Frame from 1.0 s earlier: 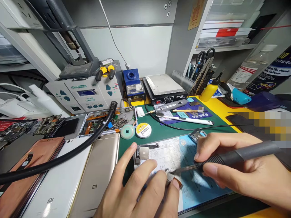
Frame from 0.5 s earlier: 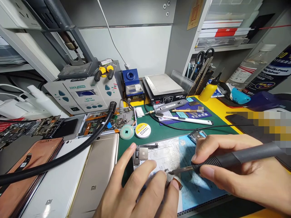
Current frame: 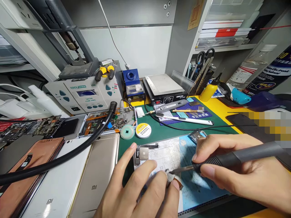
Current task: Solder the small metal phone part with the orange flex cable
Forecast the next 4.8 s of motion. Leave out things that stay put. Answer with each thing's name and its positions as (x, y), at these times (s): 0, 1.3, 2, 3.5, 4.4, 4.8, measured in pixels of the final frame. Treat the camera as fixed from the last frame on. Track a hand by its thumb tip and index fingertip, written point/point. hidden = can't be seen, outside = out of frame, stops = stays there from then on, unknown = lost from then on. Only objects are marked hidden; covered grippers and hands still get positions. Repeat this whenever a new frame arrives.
left hand: outside/(170, 185) outside/(169, 185) (157, 208)/(168, 187) (157, 205)/(168, 186) (159, 209)/(167, 186) (156, 202)/(167, 188)
right hand: (194, 168)/(198, 169) (195, 175)/(198, 166) (192, 162)/(195, 165) stops

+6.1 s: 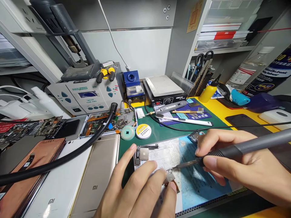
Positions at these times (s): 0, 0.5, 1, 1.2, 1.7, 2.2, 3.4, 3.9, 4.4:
grey soldering iron: (236, 150) (237, 151) (239, 148) (240, 147) (246, 138) (252, 135) (226, 149) (231, 148) (234, 149)
small metal phone part with orange flex cable: (171, 178) (168, 178) (168, 176) (167, 174) (168, 175) (169, 169) (174, 175) (176, 175) (178, 178)
left hand: (157, 203)/(166, 188) (159, 186)/(172, 186) (151, 183)/(173, 189) (154, 183)/(174, 187) (161, 185)/(160, 187) (156, 174)/(162, 177) (159, 179)/(165, 185) (161, 184)/(171, 188) (159, 183)/(172, 191)
right hand: (197, 169)/(202, 161) (196, 164)/(203, 162) (199, 164)/(205, 160) (202, 156)/(206, 160) (206, 144)/(210, 153) (210, 144)/(212, 149) (170, 157)/(164, 142) (173, 158)/(166, 146) (174, 162)/(167, 148)

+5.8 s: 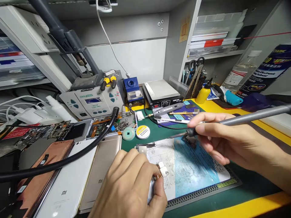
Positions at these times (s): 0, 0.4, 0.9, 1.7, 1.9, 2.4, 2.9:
grey soldering iron: (227, 122) (217, 138) (213, 142) stops
right hand: (192, 127)/(187, 129) (194, 150)/(189, 151) (185, 156)/(191, 158) (185, 157)/(195, 160) stops

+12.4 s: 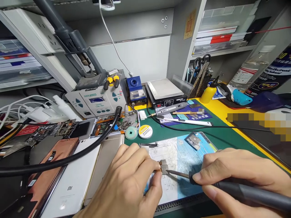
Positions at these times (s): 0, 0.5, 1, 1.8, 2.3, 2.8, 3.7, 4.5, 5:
grey soldering iron: (227, 188) (230, 182) (231, 177) (233, 168) (229, 174) (228, 168) (226, 188) hidden hidden
left hand: (160, 167)/(160, 172) (154, 166)/(161, 172) (154, 166)/(162, 172) (152, 167)/(159, 175) (155, 166)/(160, 173) stops

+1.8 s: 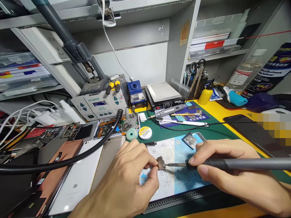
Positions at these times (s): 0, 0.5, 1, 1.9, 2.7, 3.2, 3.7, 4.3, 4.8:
grey soldering iron: (223, 164) (220, 169) (219, 164) (216, 182) hidden hidden hidden (220, 140) (219, 139)
right hand: (195, 162)/(192, 169) (196, 166)/(189, 172) (190, 161)/(190, 170) (199, 175)/(194, 180) unknown

